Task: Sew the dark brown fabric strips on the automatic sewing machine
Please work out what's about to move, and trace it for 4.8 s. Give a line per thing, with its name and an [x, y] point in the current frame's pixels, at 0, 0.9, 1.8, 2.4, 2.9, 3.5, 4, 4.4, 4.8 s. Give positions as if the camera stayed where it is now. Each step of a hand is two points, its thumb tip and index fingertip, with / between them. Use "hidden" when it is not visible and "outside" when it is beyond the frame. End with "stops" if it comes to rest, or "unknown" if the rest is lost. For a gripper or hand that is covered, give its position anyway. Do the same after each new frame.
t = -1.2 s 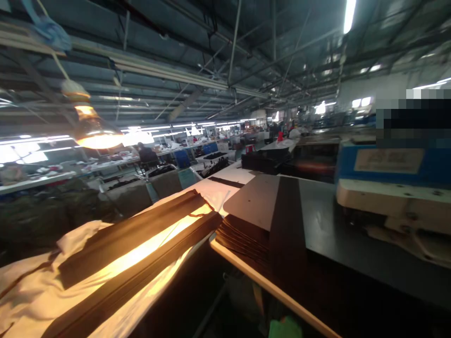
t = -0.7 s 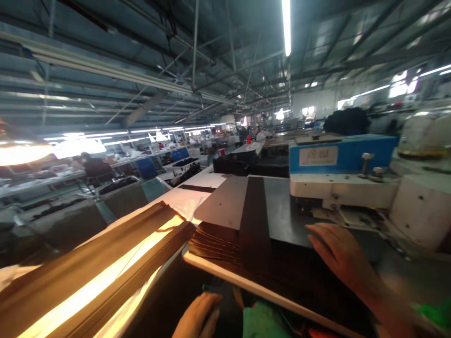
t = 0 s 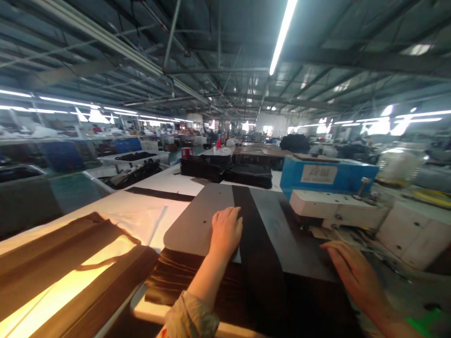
thin metal tweezers: [389, 264] [389, 264] [389, 264] [389, 264] hidden hidden hidden hidden [319, 239]
left hand: [238, 219]/[239, 211] [242, 222]/[240, 217] [241, 220]/[237, 214] [246, 224]/[244, 215] [245, 223]/[242, 215] [252, 233]/[250, 227] [255, 245]/[254, 236] [248, 218]/[246, 212] [248, 222]/[245, 215]
right hand: [330, 254]/[322, 249] [326, 252]/[317, 249] [328, 254]/[320, 251] [326, 255]/[317, 251] [326, 253]/[318, 253] [325, 251]/[319, 254] [389, 268]/[379, 255] [380, 262]/[368, 251] [336, 260]/[320, 246]

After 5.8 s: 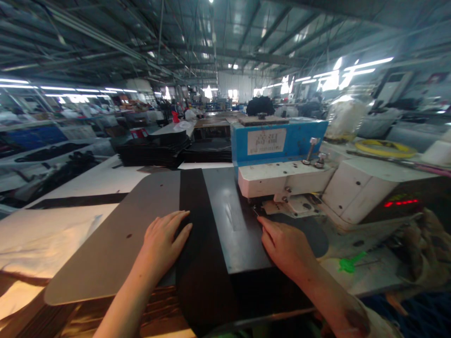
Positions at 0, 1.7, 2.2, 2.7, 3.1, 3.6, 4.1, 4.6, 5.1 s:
dark brown fabric strip: [200, 250] [211, 246] [227, 281] [261, 299] [282, 298] [281, 286] [273, 272] [266, 273] [263, 277]
thin metal tweezers: [256, 213] [326, 235] [326, 235] [326, 235] [326, 235] hidden hidden hidden hidden
left hand: [189, 226]/[189, 215] [219, 275]/[213, 241] [210, 298]/[217, 283] [269, 309]/[267, 298] [282, 303]/[274, 274] [260, 219]/[259, 221] [256, 212]/[255, 217] [252, 214]/[254, 218] [249, 214]/[253, 217]
right hand: [266, 231]/[257, 219] [261, 311]/[252, 289] [262, 308]/[263, 321] [296, 330]/[281, 309] [290, 253]/[276, 241] [282, 235]/[271, 228] [271, 225]/[264, 213] [263, 227]/[255, 211] [265, 232]/[250, 216]

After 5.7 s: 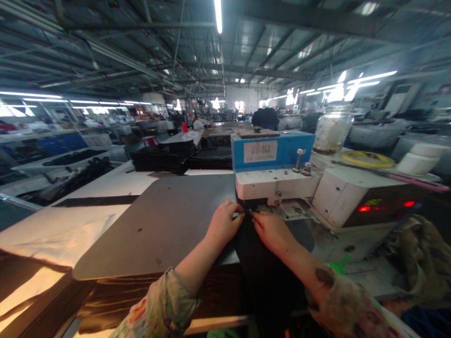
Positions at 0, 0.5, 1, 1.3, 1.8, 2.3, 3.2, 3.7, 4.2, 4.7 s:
dark brown fabric strip: [264, 266] [266, 264] [267, 262] [267, 262] [267, 262] [267, 261] [264, 258] [262, 253] [261, 249] [258, 243]
left hand: [242, 217]/[244, 216] [246, 222]/[245, 219] [248, 222]/[245, 218] [248, 223]/[245, 219] [249, 223]/[245, 219] [248, 222]/[244, 218] [250, 225]/[248, 219] [251, 229]/[250, 222] stops

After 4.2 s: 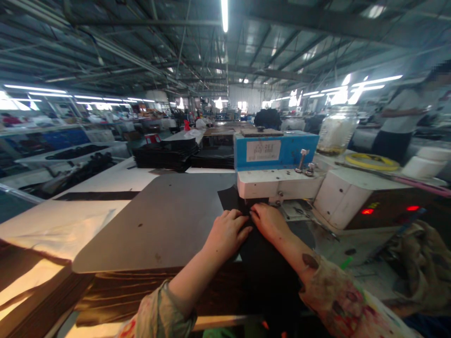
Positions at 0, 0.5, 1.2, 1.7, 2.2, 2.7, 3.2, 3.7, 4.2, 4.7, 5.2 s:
dark brown fabric strip: [261, 249] [258, 243] [255, 236] [251, 225] [242, 208] [233, 200] [229, 195] [226, 191] [218, 184] [216, 183] [221, 210]
left hand: [252, 228]/[250, 221] [252, 229]/[250, 221] [252, 229]/[250, 221] [252, 229]/[250, 222] [253, 229]/[250, 222] [252, 229]/[250, 222] [253, 230]/[250, 222] [241, 221]/[246, 217] [228, 205]/[229, 206] [221, 201]/[224, 202] [213, 259]/[226, 246]
right hand: [253, 212]/[252, 213] [253, 212]/[252, 213] [253, 212]/[252, 213] [253, 212]/[252, 213] [253, 212]/[251, 213] [253, 212]/[252, 213] [253, 212]/[252, 214] [253, 210]/[253, 214] [257, 220]/[251, 215] [258, 223]/[252, 217] [254, 292]/[244, 287]

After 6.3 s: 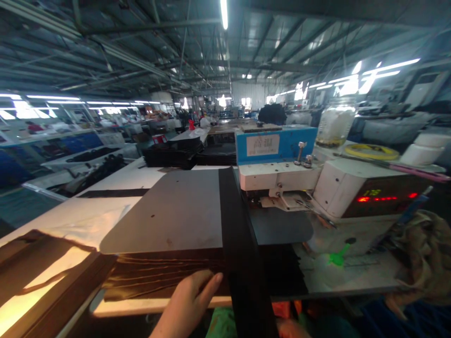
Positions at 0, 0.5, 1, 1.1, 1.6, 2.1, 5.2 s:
dark brown fabric strip: [241, 249] [244, 261] [265, 287] [264, 293] [259, 309] [262, 321] hidden
left hand: [221, 273]/[214, 292] [241, 262]/[244, 269] [269, 320]/[280, 307] [246, 277]/[254, 275] [253, 269]/[252, 281] [256, 285]/[262, 296] unknown

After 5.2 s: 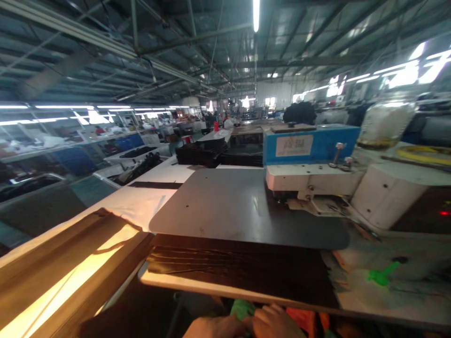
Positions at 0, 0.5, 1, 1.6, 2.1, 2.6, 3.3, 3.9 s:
dark brown fabric strip: hidden [365, 329] [267, 300] [289, 266] [293, 249] [285, 250] [292, 249] [291, 253]
right hand: [244, 327]/[249, 326] [406, 306]/[391, 297] [330, 317]/[318, 299] [300, 258]/[293, 256] [288, 212]/[283, 201] [289, 221]/[277, 207] [313, 221]/[303, 210] [288, 216]/[279, 207]

